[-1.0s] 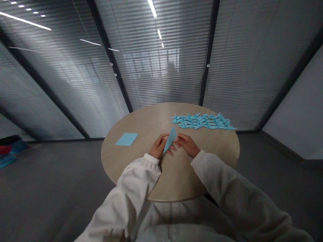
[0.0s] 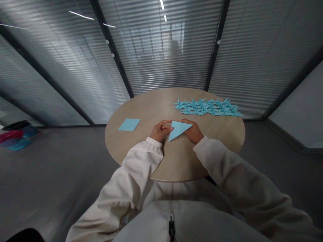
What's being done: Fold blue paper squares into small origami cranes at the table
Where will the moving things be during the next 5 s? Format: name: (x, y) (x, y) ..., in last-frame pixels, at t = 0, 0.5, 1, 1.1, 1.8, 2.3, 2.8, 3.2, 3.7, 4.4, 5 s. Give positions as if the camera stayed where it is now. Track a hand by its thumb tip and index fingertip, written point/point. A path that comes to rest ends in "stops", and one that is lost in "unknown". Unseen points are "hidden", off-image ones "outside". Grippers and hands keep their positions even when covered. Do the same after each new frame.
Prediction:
folded blue origami paper: (178, 129) (173, 124) (174, 125) (174, 125) (171, 127) (171, 127) (172, 126) (174, 124) (174, 126) (176, 127) (173, 126)
left hand: (174, 129)/(172, 122) (170, 125)/(167, 122) (173, 126)/(172, 128) (173, 127)/(171, 129) (173, 128)/(169, 129) (173, 126)/(170, 128) (173, 128)/(172, 125) (169, 125)/(166, 124) (169, 124)/(166, 116) (174, 127)/(173, 122) (169, 125)/(171, 122)
right hand: (179, 126)/(174, 124) (189, 115)/(182, 115) (181, 121)/(179, 119) (181, 121)/(178, 118) (178, 125)/(174, 120) (177, 126)/(177, 125) (180, 126)/(177, 127) (178, 125)/(183, 113) (182, 123)/(177, 119) (184, 123)/(177, 123) (178, 124)/(176, 122)

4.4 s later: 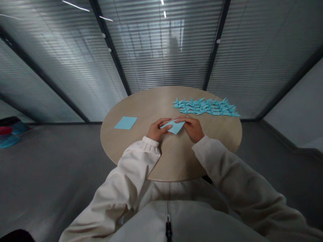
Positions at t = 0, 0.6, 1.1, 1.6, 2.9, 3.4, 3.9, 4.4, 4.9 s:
folded blue origami paper: (174, 126) (172, 125) (172, 127) (172, 130) (174, 129) (176, 129) (177, 129) (177, 130) (177, 133)
left hand: (172, 127)/(171, 120) (168, 123)/(169, 121) (170, 126)/(172, 123) (172, 127)/(172, 125) (175, 131)/(172, 119) (172, 127)/(174, 123) (174, 129)/(174, 123) (174, 129)/(175, 124) (176, 132)/(173, 127)
right hand: (183, 122)/(175, 122) (176, 123)/(174, 121) (175, 125)/(174, 124) (175, 126)/(174, 127) (176, 123)/(177, 124) (177, 122)/(178, 124) (178, 122)/(178, 124) (177, 123)/(178, 126) (175, 127)/(175, 129)

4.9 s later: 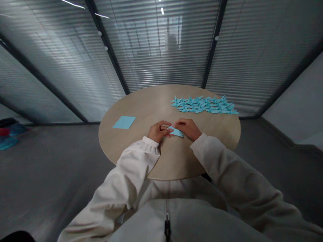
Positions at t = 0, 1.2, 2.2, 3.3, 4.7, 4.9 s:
folded blue origami paper: (175, 132) (168, 129) (168, 128) (174, 133) (170, 122) (171, 120)
left hand: (174, 131)/(171, 126) (171, 128)/(168, 128) (172, 127)/(169, 129) (177, 134)/(174, 136) (167, 121)/(168, 125) (166, 121)/(167, 124)

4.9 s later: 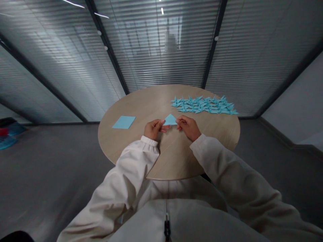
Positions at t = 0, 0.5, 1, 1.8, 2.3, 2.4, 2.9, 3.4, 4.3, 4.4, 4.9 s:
folded blue origami paper: (170, 120) (169, 119) (172, 123) (172, 124) stops
left hand: (165, 121)/(166, 124) (164, 119)/(165, 123) (169, 123)/(170, 121) (171, 125)/(172, 123) (171, 125)/(171, 122) (171, 126)/(171, 122) (171, 126)/(173, 126) (172, 127)/(172, 125) (173, 129)/(172, 125) (173, 129)/(172, 125) (170, 127)/(171, 125)
right hand: (176, 121)/(176, 123) (177, 120)/(177, 121) (179, 119)/(176, 119) (175, 123)/(173, 118) (175, 122)/(177, 115) (175, 122)/(178, 115) (175, 124)/(175, 123) stops

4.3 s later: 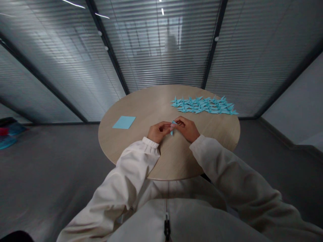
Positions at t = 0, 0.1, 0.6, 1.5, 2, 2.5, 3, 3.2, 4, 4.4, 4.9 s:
left hand: (174, 130)/(173, 125) (174, 129)/(173, 125) (170, 128)/(171, 125) (171, 129)/(170, 127) (172, 128)/(170, 127) (172, 129)/(172, 122) (172, 128)/(171, 126) (172, 128)/(170, 127) (174, 130)/(171, 129) (175, 132)/(173, 131) (174, 131)/(172, 132)

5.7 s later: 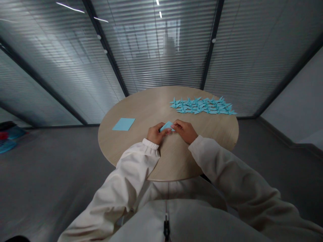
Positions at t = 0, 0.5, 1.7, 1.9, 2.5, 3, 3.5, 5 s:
folded blue origami paper: (168, 126) (165, 125) (166, 129) (166, 130) (167, 128) (168, 129) (170, 131) (174, 134)
left hand: (170, 129)/(169, 130) (168, 127)/(167, 128) (168, 125)/(168, 125) (168, 126)/(168, 125) (169, 128)/(167, 126) (171, 131)/(168, 125) (173, 132)/(171, 133) (175, 133)/(176, 137)

